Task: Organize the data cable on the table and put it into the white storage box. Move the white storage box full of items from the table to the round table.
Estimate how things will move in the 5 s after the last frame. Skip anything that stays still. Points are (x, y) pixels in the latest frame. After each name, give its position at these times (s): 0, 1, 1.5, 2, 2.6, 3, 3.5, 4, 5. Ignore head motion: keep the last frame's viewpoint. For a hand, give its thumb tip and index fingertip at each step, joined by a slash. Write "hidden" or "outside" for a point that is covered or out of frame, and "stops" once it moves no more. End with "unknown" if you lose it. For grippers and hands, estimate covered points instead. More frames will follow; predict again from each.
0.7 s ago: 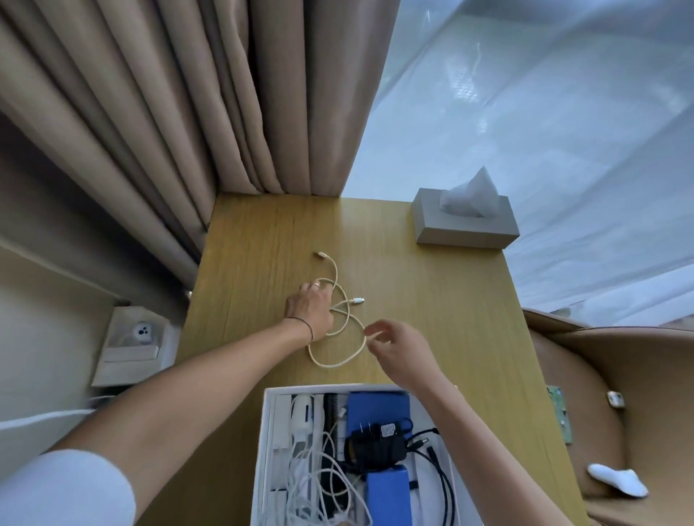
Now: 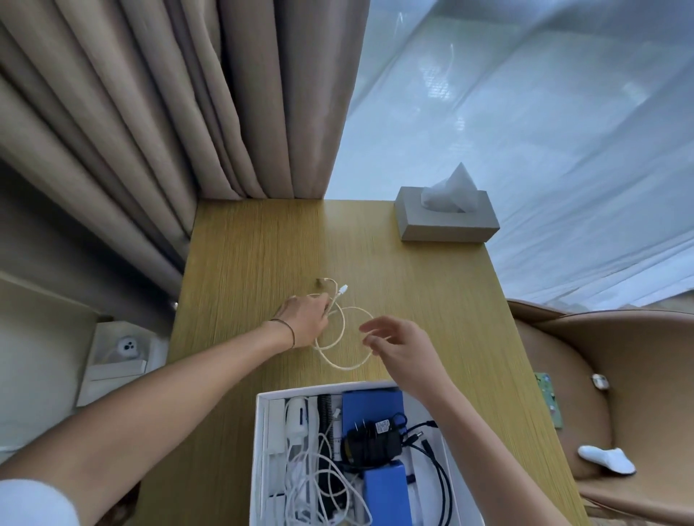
white data cable: (343, 329) (364, 412) (330, 476) (307, 474) (374, 483) (373, 478) (379, 476) outside hidden
white storage box with electronics: (361, 466) (361, 466) (361, 466) (361, 466) (361, 466) (354, 469) (361, 460) (387, 516) outside
left hand: (326, 311)/(324, 314) (334, 380)/(349, 375) (255, 445)/(266, 428) (260, 462)/(254, 441) (262, 480)/outside (259, 482)/outside (261, 459)/(239, 514) (291, 452)/(254, 491) outside
right hand: (371, 334)/(359, 327) (365, 416)/(361, 384) (304, 460)/(314, 413) (301, 437)/(307, 406) (439, 422)/(455, 439) (454, 448)/(481, 479) (474, 466)/(492, 507) outside unknown

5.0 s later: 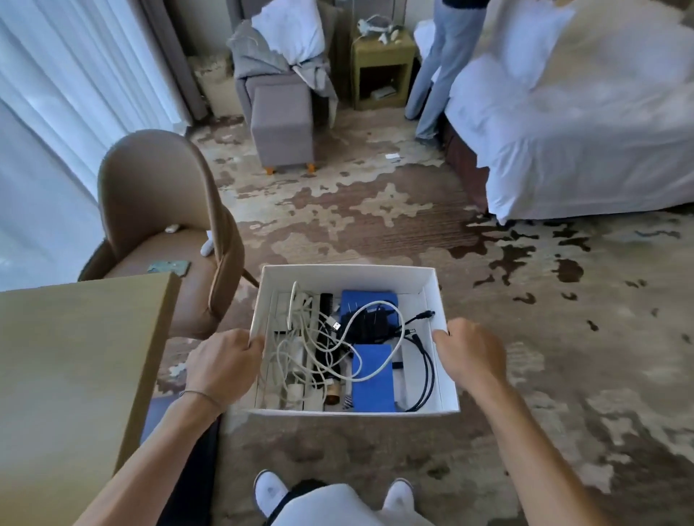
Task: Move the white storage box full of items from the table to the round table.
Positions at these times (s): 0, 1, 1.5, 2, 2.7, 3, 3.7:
white data cable: (352, 338) outside outside outside outside outside outside
white storage box with electronics: (352, 341) outside outside outside outside outside outside
left hand: (257, 333)/(239, 366) (693, 384)/(663, 394) outside outside outside outside outside
right hand: (446, 331)/(456, 351) outside outside outside outside outside outside

